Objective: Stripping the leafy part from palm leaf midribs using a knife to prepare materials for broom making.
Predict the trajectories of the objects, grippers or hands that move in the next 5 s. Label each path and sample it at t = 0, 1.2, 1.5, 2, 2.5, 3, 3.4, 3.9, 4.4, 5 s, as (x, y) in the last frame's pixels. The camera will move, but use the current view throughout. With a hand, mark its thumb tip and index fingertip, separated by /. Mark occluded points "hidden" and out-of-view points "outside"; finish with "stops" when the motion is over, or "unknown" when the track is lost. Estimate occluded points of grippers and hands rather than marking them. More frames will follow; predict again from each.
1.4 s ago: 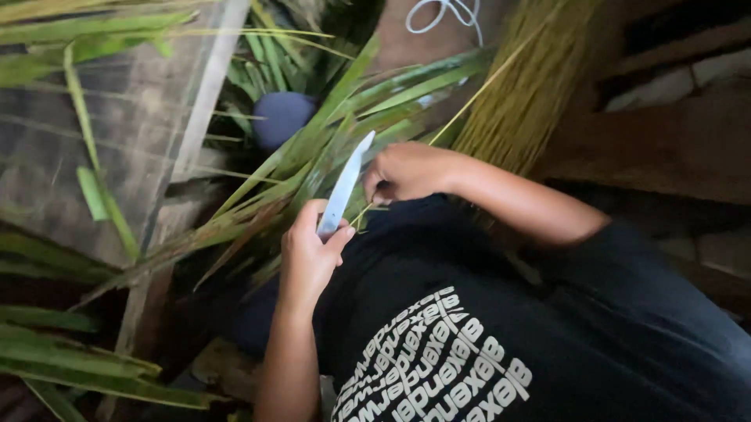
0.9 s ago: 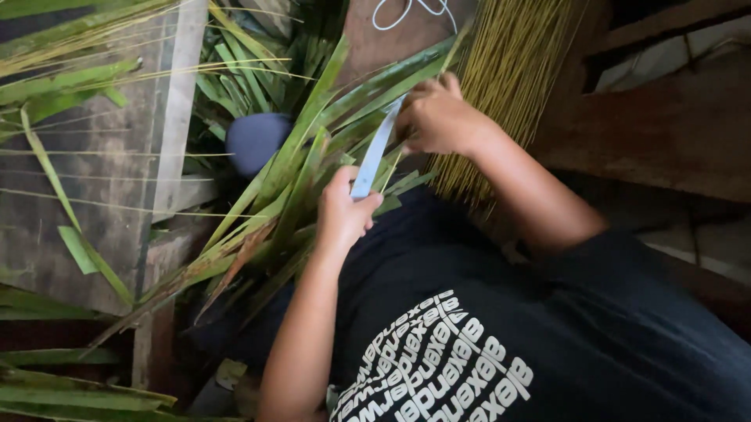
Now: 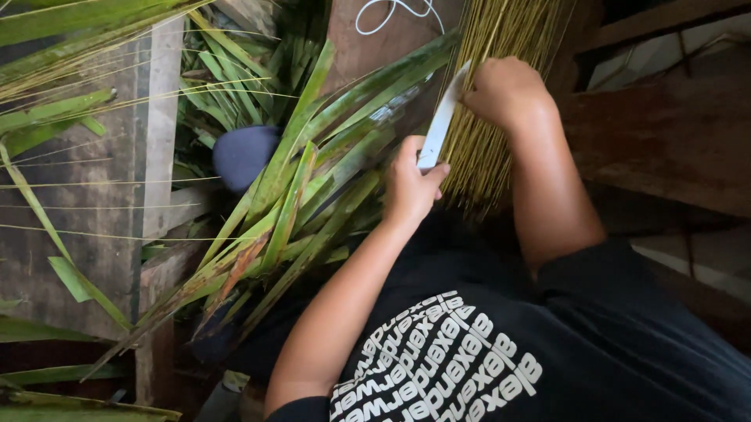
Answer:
knife with silver blade: (432, 150) (151, 368) outside outside outside outside outside (116, 397) (106, 391) (103, 384)
left hand: (443, 170)/(431, 152) (179, 373)/(151, 352) outside outside outside outside outside (116, 419)/(82, 390) (113, 409)/(85, 385) (119, 407)/(91, 381)
right hand: (470, 99)/(492, 95) (177, 344)/(167, 337) outside outside outside outside outside/(31, 404) (129, 373)/(108, 367) (117, 373)/(120, 365) (111, 383)/(125, 376)

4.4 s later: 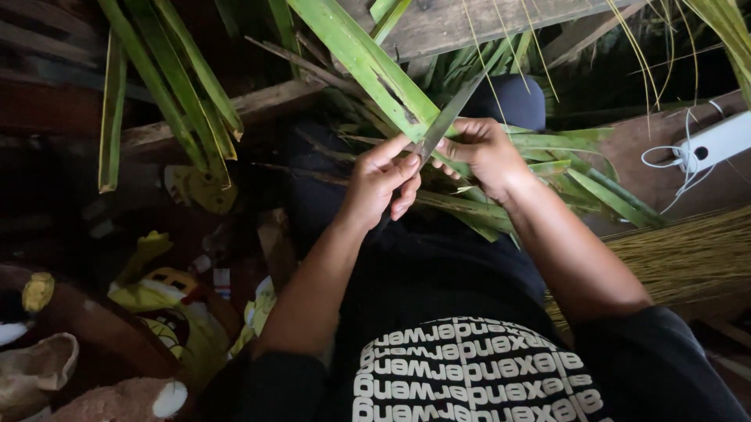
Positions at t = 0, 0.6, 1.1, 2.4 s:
knife with silver blade: (427, 145) (426, 139) (426, 133) (364, 108)
long green palm leaflet: (361, 59) (383, 55) (385, 49) (313, 60)
left hand: (415, 159)/(421, 125) (410, 161)/(420, 128) (415, 150)/(412, 118) (364, 125)/(354, 101)
right hand: (432, 145)/(431, 141) (439, 147)/(433, 152) (441, 149)/(440, 159) (447, 158)/(443, 160)

